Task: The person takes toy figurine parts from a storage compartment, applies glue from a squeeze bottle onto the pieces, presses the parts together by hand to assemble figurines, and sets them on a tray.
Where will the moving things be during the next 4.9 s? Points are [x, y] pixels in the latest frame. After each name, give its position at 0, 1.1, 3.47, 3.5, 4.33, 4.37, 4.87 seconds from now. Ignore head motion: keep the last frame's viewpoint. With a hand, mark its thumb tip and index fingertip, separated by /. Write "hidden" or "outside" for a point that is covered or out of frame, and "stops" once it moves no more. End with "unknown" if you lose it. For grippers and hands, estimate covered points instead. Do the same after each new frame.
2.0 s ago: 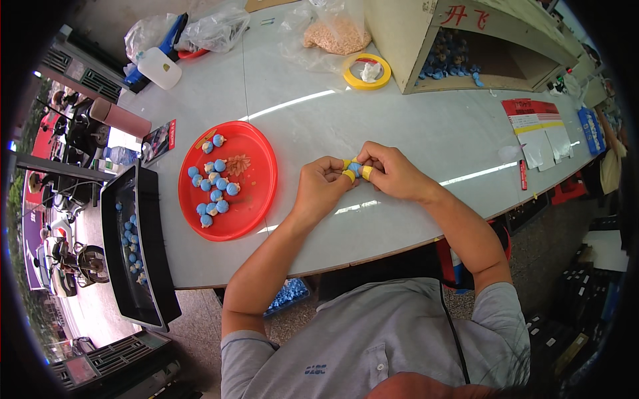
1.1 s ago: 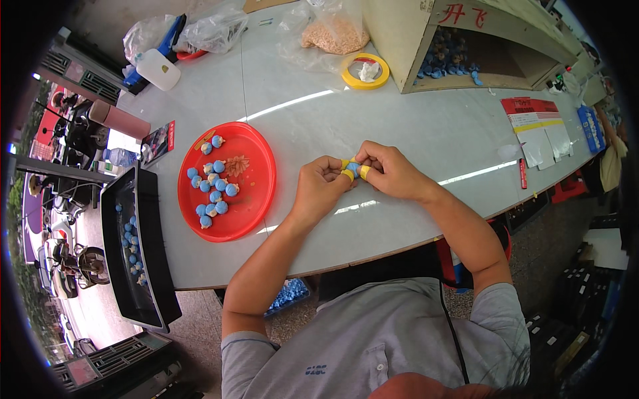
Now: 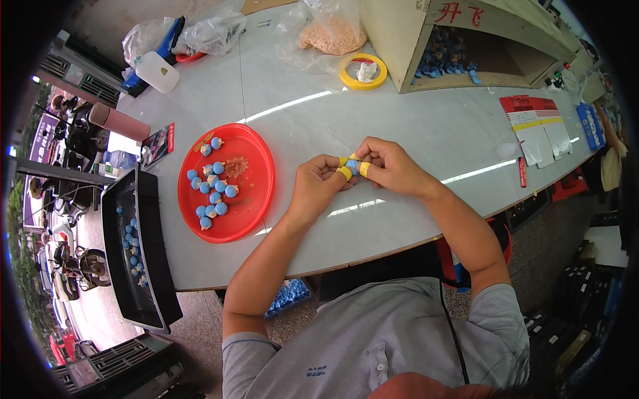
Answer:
blue toy figurine: [352, 167] [352, 166] hidden hidden [222, 170] stops
blue figurine head: hidden hidden hidden hidden [382, 140] [373, 149] [356, 165]
left hand: [347, 167]/[348, 163] [347, 166]/[348, 163] [265, 168]/[252, 146] [280, 167]/[268, 143] [350, 164]/[341, 149] [351, 165]/[343, 151] [358, 168]/[358, 157]
right hand: [361, 166]/[360, 162] [360, 166]/[359, 163] [422, 84]/[423, 72] [425, 78]/[427, 66] [398, 137]/[397, 114] [387, 149]/[383, 126] [366, 174]/[359, 152]

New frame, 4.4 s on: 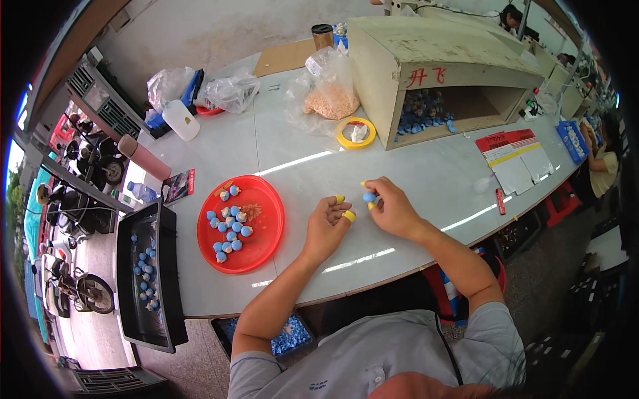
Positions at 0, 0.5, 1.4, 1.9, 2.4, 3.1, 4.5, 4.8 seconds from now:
blue figurine head: [368, 198] [354, 211] [354, 218] [359, 228] stops
small translucent glue squeeze bottle: [482, 186] [482, 186] [460, 182] [392, 225] [385, 235] [384, 240] [381, 238] [387, 238]
left hand: [350, 212]/[343, 200] [356, 214]/[356, 206] [351, 221]/[351, 212] [357, 231]/[359, 222] [358, 236]/[362, 228] [358, 231]/[358, 225] stops
right hand: [380, 197]/[376, 178] [362, 219]/[356, 200] [454, 186]/[460, 179] [380, 231]/[383, 219] [376, 236]/[380, 228] stops

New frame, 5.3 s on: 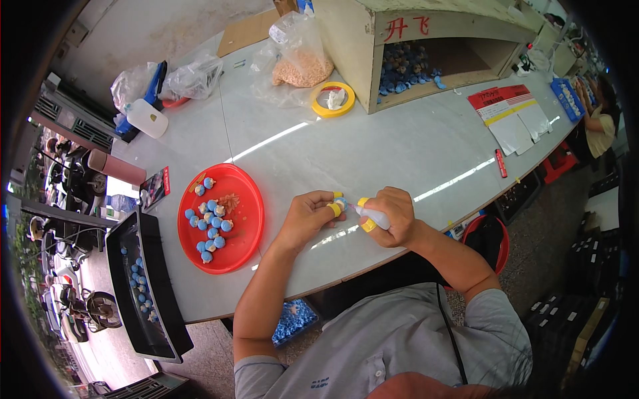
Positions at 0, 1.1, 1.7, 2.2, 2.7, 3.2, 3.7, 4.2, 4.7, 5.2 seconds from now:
blue figurine head: [339, 203] [332, 194] [335, 193] [313, 179] [312, 181] [316, 180] [321, 181] [323, 184] stops
small translucent glue squeeze bottle: [374, 217] [481, 142] stops
left hand: [339, 205]/[342, 198] [331, 200]/[332, 188] [333, 197]/[333, 186] [314, 182]/[308, 173] [312, 182]/[309, 175] [315, 183]/[312, 176] [314, 183]/[317, 176] [322, 188]/[324, 178] [322, 187]/[324, 178] [318, 184]/[322, 177]
right hand: [366, 215]/[369, 206] [473, 145]/[484, 138] [409, 96]/[406, 89] [327, 179]/[327, 181] [332, 185]/[326, 177] [333, 180]/[329, 171] [338, 180]/[330, 171] [338, 187]/[330, 176] [338, 187]/[332, 178] [331, 187]/[328, 182]

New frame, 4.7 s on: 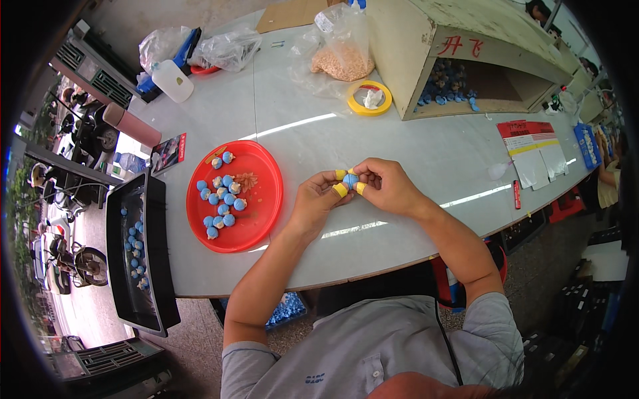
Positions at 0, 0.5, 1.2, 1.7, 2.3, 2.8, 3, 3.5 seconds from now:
blue figurine body piece: [351, 181] [351, 182] [349, 189] [350, 191] stops
left hand: [345, 183]/[348, 174] [342, 179]/[346, 173] [342, 180]/[348, 182] [346, 180]/[350, 184] stops
right hand: [361, 185]/[356, 175] [354, 184]/[352, 179] [351, 179]/[360, 187] stops

